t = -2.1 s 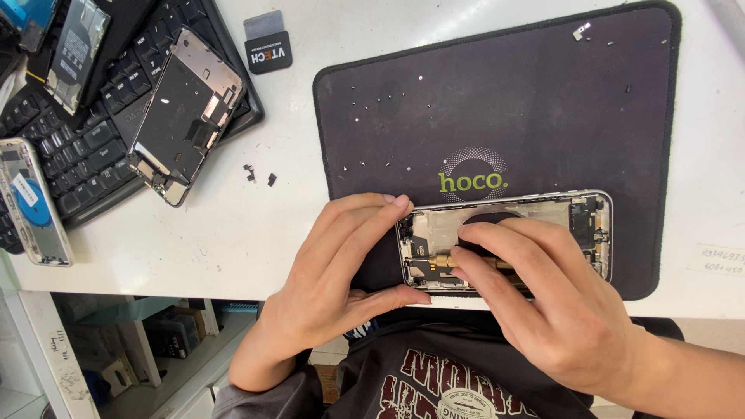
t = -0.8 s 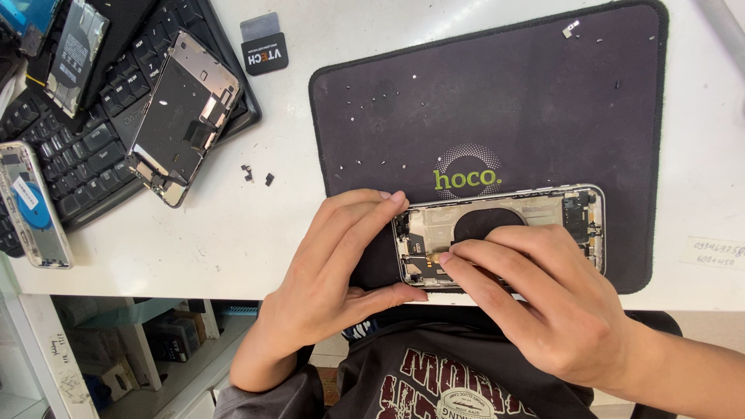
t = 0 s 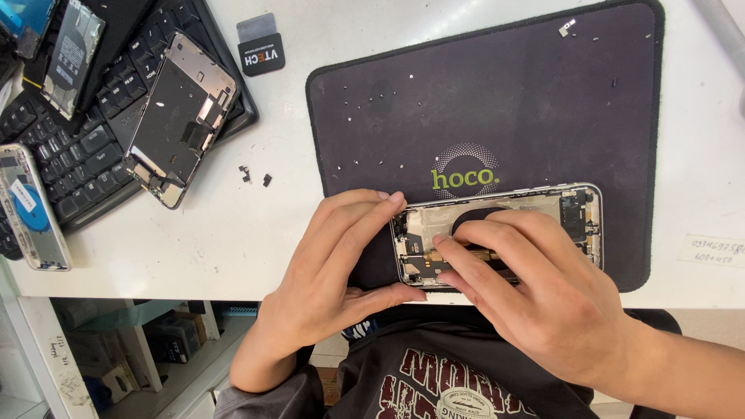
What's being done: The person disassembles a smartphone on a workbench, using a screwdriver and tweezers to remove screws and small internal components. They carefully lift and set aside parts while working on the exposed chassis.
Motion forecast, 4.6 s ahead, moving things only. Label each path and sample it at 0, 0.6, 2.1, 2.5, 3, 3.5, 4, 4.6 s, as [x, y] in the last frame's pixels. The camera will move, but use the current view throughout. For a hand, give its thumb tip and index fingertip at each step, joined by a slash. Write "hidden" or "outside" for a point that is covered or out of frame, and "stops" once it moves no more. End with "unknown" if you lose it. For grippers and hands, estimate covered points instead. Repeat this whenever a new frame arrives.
brass precision screwdriver: [484, 255] [486, 260] [480, 242] [483, 237] [482, 238] [485, 238] [476, 240] [474, 240]
left hand: [421, 306]/[399, 198] [418, 314]/[396, 209] [414, 309]/[379, 207] [414, 300]/[382, 204] [412, 301]/[380, 205] [409, 301]/[375, 204] stops
right hand: [459, 273]/[444, 238] [473, 275]/[457, 249] [466, 257]/[451, 237] [468, 261]/[452, 232] [463, 256]/[449, 229] [457, 253]/[450, 237] [457, 250]/[449, 223] [461, 254]/[447, 224]

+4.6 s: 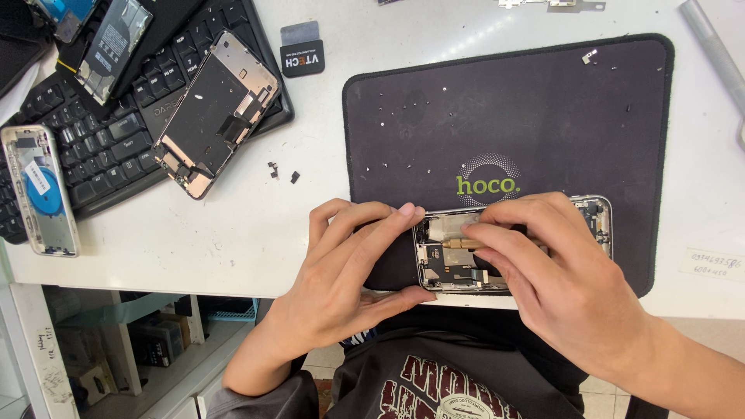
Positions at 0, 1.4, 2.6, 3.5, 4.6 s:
brass precision screwdriver: [495, 244] [510, 245] [572, 245] [618, 236] [690, 230]
left hand: [430, 302]/[409, 205] [433, 301]/[407, 198] [365, 216]/[363, 198] [364, 211]/[361, 204] [475, 304]/[485, 212]
right hand: [480, 258]/[472, 229] [490, 257]/[480, 233] [574, 254]/[590, 237] [611, 243]/[637, 231] [679, 233]/[706, 226]

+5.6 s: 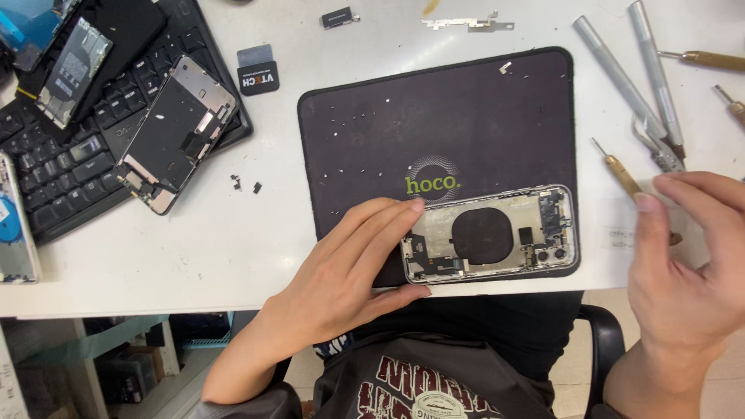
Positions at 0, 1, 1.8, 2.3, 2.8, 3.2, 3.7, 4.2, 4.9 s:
curved metal tweezers: [666, 161] [682, 158] [711, 185] [621, 266] [491, 322] [517, 292] [525, 305] [486, 301] [464, 292]
right hand: [626, 211]/[637, 197] [680, 175]/[681, 156] [717, 197]/[709, 181] [616, 274]/[605, 245] [482, 316]/[475, 285] [522, 295]/[520, 259] [516, 304]/[519, 277] [482, 299]/[479, 273] [463, 298]/[467, 269]

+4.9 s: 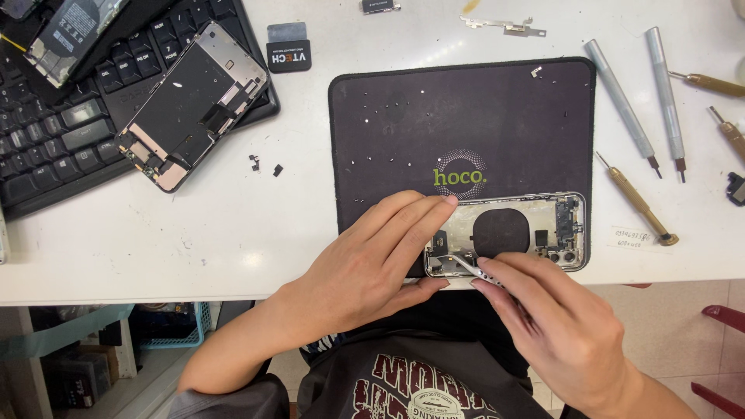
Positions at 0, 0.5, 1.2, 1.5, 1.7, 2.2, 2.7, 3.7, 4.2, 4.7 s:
curved metal tweezers: [491, 279] [508, 281] [496, 264] [498, 270] [496, 261] [496, 262] [495, 260] stops
right hand: [481, 287]/[489, 258] [497, 289]/[501, 259] [486, 274]/[480, 244] [492, 277]/[481, 247] [488, 275]/[482, 240] [484, 271]/[479, 239] [485, 267]/[481, 239] [476, 264]/[469, 235] [478, 271]/[471, 237] [483, 263]/[471, 235]

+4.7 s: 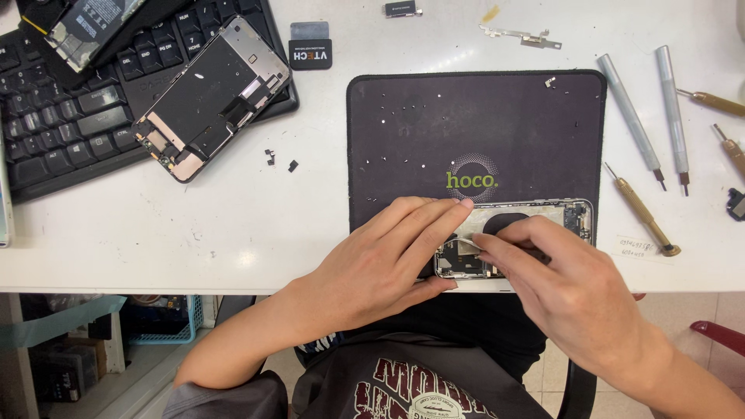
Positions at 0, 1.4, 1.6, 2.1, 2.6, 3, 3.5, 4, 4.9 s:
open silver phone chassis: [513, 240] [512, 239] [512, 241] [511, 239] [510, 240] [509, 240] [512, 237] [506, 253] [558, 324]
curved metal tweezers: [498, 258] [492, 262] [495, 261] [494, 259] [489, 267] [490, 263] [497, 258] [613, 257] [646, 338]
left hand: [449, 295]/[465, 203] [445, 292]/[462, 202] [445, 293]/[463, 202] [445, 293]/[462, 203] [439, 292]/[462, 204] [443, 291]/[461, 203] [448, 290]/[461, 196] [471, 316]/[433, 183] [571, 389]/[532, 292]
right hand: [491, 263]/[480, 235] [493, 273]/[477, 242] [505, 269]/[483, 238] [496, 274]/[475, 239] [492, 283]/[475, 249] [490, 271]/[474, 241] [494, 269]/[481, 239] [595, 245]/[601, 226] [614, 318]/[641, 300]

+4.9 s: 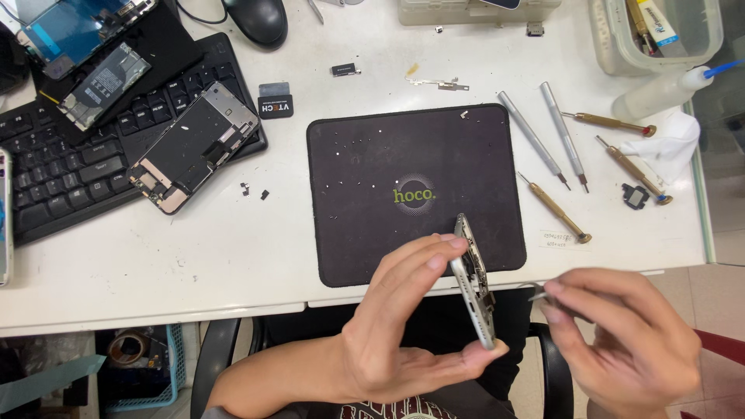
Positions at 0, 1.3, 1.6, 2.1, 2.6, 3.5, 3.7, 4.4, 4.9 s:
open silver phone chassis: [473, 282] [450, 328] [447, 327] [441, 325] [442, 324] [453, 324] [454, 324] [420, 318] [423, 314]
curved metal tweezers: [574, 307] [492, 288] [493, 288] [487, 290] [490, 288] [499, 284] [502, 282] [463, 282] [458, 272]
left hand: [501, 343]/[437, 250] [380, 265]/[408, 237] [384, 261]/[416, 238] [395, 262]/[421, 239] [397, 257]/[424, 240] [379, 257]/[420, 239] [383, 258]/[420, 239] [403, 267]/[413, 251] [405, 267]/[406, 251]
right hand: [550, 296]/[562, 275] [496, 307]/[476, 274] [492, 306]/[475, 278] [484, 310]/[471, 279] [485, 308]/[473, 276] [499, 302]/[484, 274] [502, 304]/[485, 276] [451, 284]/[456, 268] [445, 271]/[447, 255]

